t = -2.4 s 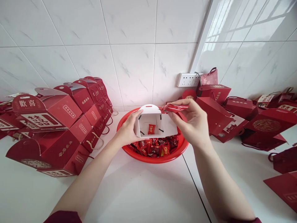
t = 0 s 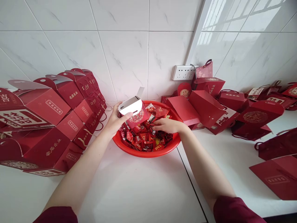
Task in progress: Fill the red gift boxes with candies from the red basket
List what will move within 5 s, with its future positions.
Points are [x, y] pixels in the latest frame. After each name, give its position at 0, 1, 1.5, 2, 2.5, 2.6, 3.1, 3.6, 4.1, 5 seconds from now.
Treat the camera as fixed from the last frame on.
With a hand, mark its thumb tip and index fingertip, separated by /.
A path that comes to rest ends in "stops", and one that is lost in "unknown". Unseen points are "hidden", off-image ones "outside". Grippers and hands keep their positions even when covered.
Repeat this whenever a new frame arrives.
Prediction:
red gift box with white lining and rope handles: [134, 111] [139, 115] [148, 132] [146, 133] [147, 133] [147, 132] [140, 111] [136, 112] [140, 115] [140, 120]
flat red snack packet: hidden [135, 116] [140, 134] [139, 135] [140, 136] [140, 136] [135, 116] [134, 116] [133, 116] [134, 123]
small dark red wrapped candy: [154, 126] [166, 100] [170, 101] [150, 140] [149, 143] [149, 142] [145, 117] [144, 117] [142, 119] [142, 126]
left hand: [132, 113]/[124, 102] [138, 126]/[130, 102] [136, 147]/[146, 115] [136, 148]/[146, 115] [138, 148]/[147, 116] [138, 148]/[148, 115] [139, 126]/[128, 98] [137, 127]/[126, 101] [136, 130]/[130, 104] [139, 134]/[135, 107]
right hand: [153, 128]/[155, 132] [164, 102]/[169, 102] [169, 104]/[173, 97] [152, 134]/[147, 136] [155, 140]/[148, 145] [155, 136]/[147, 140] [172, 99]/[171, 94] [145, 126]/[144, 110] [146, 129]/[145, 113] [147, 134]/[145, 126]

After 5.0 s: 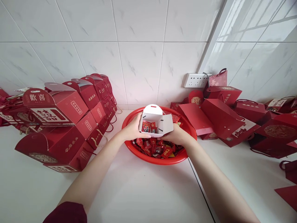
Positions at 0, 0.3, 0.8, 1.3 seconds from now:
red gift box with white lining and rope handles: [152, 124] [152, 123] [152, 117] [155, 132]
flat red snack packet: [146, 127] [147, 126] [147, 117] [150, 134]
small dark red wrapped candy: [154, 130] [154, 130] [157, 122] hidden
left hand: [151, 138]/[147, 111] [151, 136]/[148, 111] [152, 133]/[141, 106] [136, 133]/[136, 101]
right hand: [159, 139]/[157, 131] [158, 138]/[156, 129] [160, 124]/[157, 112] [163, 117]/[163, 121]

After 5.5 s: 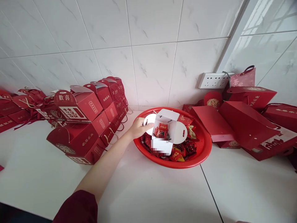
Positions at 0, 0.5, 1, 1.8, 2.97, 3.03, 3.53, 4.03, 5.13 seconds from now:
red gift box with white lining and rope handles: hidden [161, 129] [162, 130] [165, 133] [164, 137] [164, 137] [163, 138] [166, 139] [159, 121]

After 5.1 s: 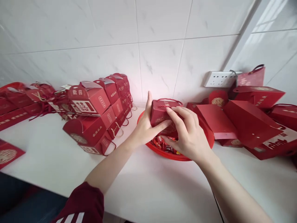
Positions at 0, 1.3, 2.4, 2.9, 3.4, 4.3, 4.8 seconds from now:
red gift box with white lining and rope handles: [165, 116] [58, 112] [95, 111] stops
left hand: [169, 120]/[149, 92] [45, 100]/[71, 88] unknown
right hand: [166, 132]/[169, 107] [190, 123]/[190, 106] [188, 123]/[190, 104] [192, 123]/[192, 104] [192, 124]/[193, 105] [214, 118]/[210, 106] outside

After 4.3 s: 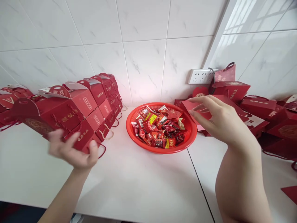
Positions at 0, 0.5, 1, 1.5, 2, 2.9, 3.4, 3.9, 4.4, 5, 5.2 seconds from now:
plain light red gift box: [193, 113] [193, 113] [177, 103] [164, 96] stops
small red gift box with white printed panel: hidden hidden hidden [191, 114] [197, 103] [160, 121] [159, 116] [157, 107] [157, 117] [155, 120] [156, 120]
left hand: [98, 143]/[80, 133] [154, 128]/[150, 118] [155, 131]/[151, 123] [155, 132]/[152, 124] [155, 132]/[152, 124] [153, 119]/[148, 119] [147, 114]/[149, 112] [141, 108]/[134, 107] [149, 116]/[143, 126] [147, 118]/[141, 128] [154, 121]/[147, 127]
right hand: [192, 112]/[189, 102] [282, 105]/[274, 108] unknown

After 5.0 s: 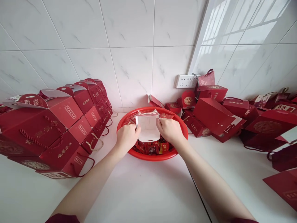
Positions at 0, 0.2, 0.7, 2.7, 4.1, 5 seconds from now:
small red gift box with white printed panel: [148, 126] [149, 126] [149, 123] [142, 119] [135, 113] [130, 114]
red and white wrapped candy: hidden hidden hidden hidden [161, 135] [154, 131]
left hand: [140, 124]/[134, 136] [147, 128]/[140, 134] [152, 136]/[152, 137] [142, 121]/[134, 111] [132, 124]/[127, 105] [153, 136]/[144, 144]
right hand: [157, 119]/[162, 128] [158, 119]/[162, 129] [158, 118]/[163, 129] [164, 140]/[164, 133] [161, 141]/[161, 139] [153, 135]/[155, 136]

